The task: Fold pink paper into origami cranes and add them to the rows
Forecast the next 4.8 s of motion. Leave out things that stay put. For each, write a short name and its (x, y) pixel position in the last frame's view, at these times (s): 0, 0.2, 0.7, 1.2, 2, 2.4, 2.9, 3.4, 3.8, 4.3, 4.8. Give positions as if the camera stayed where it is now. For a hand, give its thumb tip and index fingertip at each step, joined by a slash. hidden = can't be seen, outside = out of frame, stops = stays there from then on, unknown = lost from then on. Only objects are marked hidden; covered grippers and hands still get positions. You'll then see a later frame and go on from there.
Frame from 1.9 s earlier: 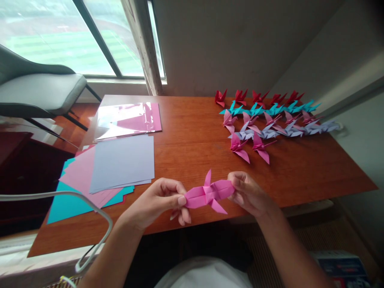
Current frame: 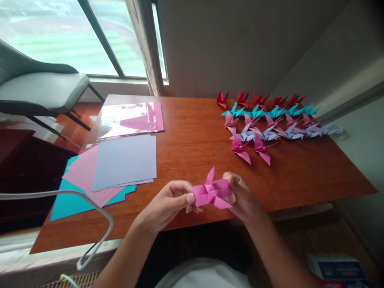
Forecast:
pink origami crane: (211, 193) (211, 193) (210, 185) (208, 166) (204, 178) (205, 186) (206, 194) (207, 195) (207, 191) (213, 182) (211, 184)
left hand: (196, 197)/(194, 205) (197, 198)/(193, 208) (197, 188)/(196, 196) (180, 173)/(181, 168) (196, 168)/(196, 168) (198, 173)/(199, 173) (204, 177)/(202, 180) (207, 178)/(204, 183) (206, 174)/(208, 172) (212, 185)/(215, 180) (208, 178)/(209, 179)
right hand: (231, 177)/(231, 194) (233, 177)/(231, 194) (226, 175)/(228, 187) (223, 174)/(222, 177) (210, 194)/(205, 198) (227, 175)/(224, 175) (222, 180)/(221, 183) (222, 175)/(220, 179) (222, 182)/(220, 184) (220, 174)/(218, 176) (228, 172)/(225, 173)

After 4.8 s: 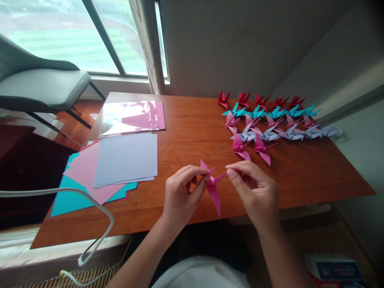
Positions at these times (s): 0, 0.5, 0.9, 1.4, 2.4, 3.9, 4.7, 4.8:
pink origami crane: (212, 182) (208, 176) (209, 177) (209, 177) (214, 218) (206, 223) (208, 219) (207, 218)
left hand: (209, 177)/(210, 177) (205, 176)/(210, 174) (206, 178)/(211, 175) (207, 177)/(210, 176) (219, 202)/(215, 203) (218, 205)/(215, 210) (219, 203)/(216, 204) (220, 202)/(216, 202)
right hand: (230, 171)/(226, 172) (215, 174)/(212, 175) (213, 173)/(211, 174) (214, 173)/(212, 175) (221, 194)/(219, 191) (221, 207)/(223, 205) (219, 198)/(223, 197) (218, 196)/(223, 197)

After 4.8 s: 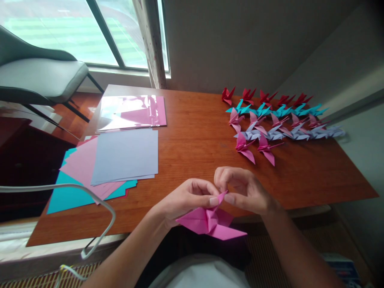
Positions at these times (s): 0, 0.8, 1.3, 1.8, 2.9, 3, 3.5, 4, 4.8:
pink origami crane: (211, 221) (210, 219) (209, 219) (208, 218) (210, 213) (210, 212) (210, 207) (211, 202) (214, 197)
left hand: (225, 204)/(219, 203) (223, 204)/(218, 204) (222, 202)/(217, 203) (223, 201)/(217, 202) (222, 199)/(216, 200) (221, 198)/(214, 199) (219, 196)/(213, 197) (217, 188)/(214, 191) (214, 186)/(213, 187)
right hand: (222, 198)/(227, 198) (222, 200)/(224, 198) (222, 199)/(224, 198) (222, 199)/(224, 196) (218, 192)/(216, 191) (217, 191)/(216, 190) (216, 189)/(214, 189) (219, 185)/(217, 187) (216, 186)/(214, 184)

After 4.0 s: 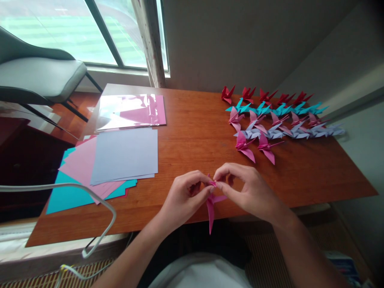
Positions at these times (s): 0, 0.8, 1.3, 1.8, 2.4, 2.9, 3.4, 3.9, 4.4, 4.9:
pink origami crane: (211, 201) (214, 196) (216, 198) (218, 195) (218, 185) (223, 193) (225, 196) (226, 198) stops
left hand: (217, 187)/(214, 190) (214, 185)/(213, 186) (208, 183)/(209, 186) (207, 183)/(208, 187) (206, 184)/(210, 186) (209, 185)/(211, 187) (205, 189)/(213, 188) (206, 185)/(208, 187) (207, 186)/(205, 191) (212, 187)/(207, 191)
right hand: (219, 184)/(217, 186) (216, 185)/(214, 183) (217, 184)/(214, 183) (215, 185)/(212, 180) (221, 186)/(222, 179) (217, 185)/(218, 186) (215, 186)/(217, 188) stops

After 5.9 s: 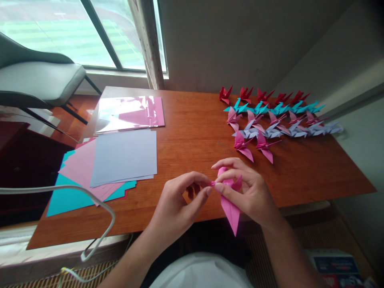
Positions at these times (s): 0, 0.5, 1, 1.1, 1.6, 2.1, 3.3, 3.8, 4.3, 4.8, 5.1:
left hand: (212, 188)/(211, 192) (212, 188)/(210, 195) (212, 189)/(211, 195) (211, 189)/(211, 196) (211, 189)/(211, 196) (215, 190)/(210, 196) (213, 190)/(211, 199) (214, 188)/(209, 198) (213, 188)/(210, 198) (208, 190)/(210, 196) (208, 192)/(214, 196)

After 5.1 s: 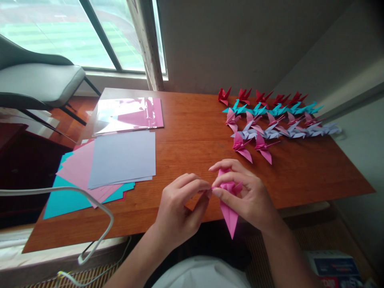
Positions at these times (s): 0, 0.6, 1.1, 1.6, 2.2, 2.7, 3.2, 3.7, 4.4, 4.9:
pink origami crane: (229, 202) (229, 204) (228, 200) (229, 200) (229, 201) (229, 200) (227, 199) (223, 197) (216, 194) (217, 193)
left hand: (207, 193)/(212, 197) (210, 193)/(214, 199) (211, 190)/(211, 198) (208, 185)/(208, 195) (214, 186)/(209, 196) (210, 188)/(210, 196) (209, 187)/(209, 195) (209, 185)/(208, 191) (207, 182)/(203, 189) (208, 180)/(204, 187)
right hand: (214, 190)/(214, 191) (216, 191)/(216, 195) (218, 185)/(219, 189) (217, 185)/(217, 190) (217, 185)/(218, 190) (216, 183)/(217, 188) (215, 185)/(218, 189) (214, 185)/(213, 189) (212, 182)/(211, 185) (211, 181)/(211, 186)

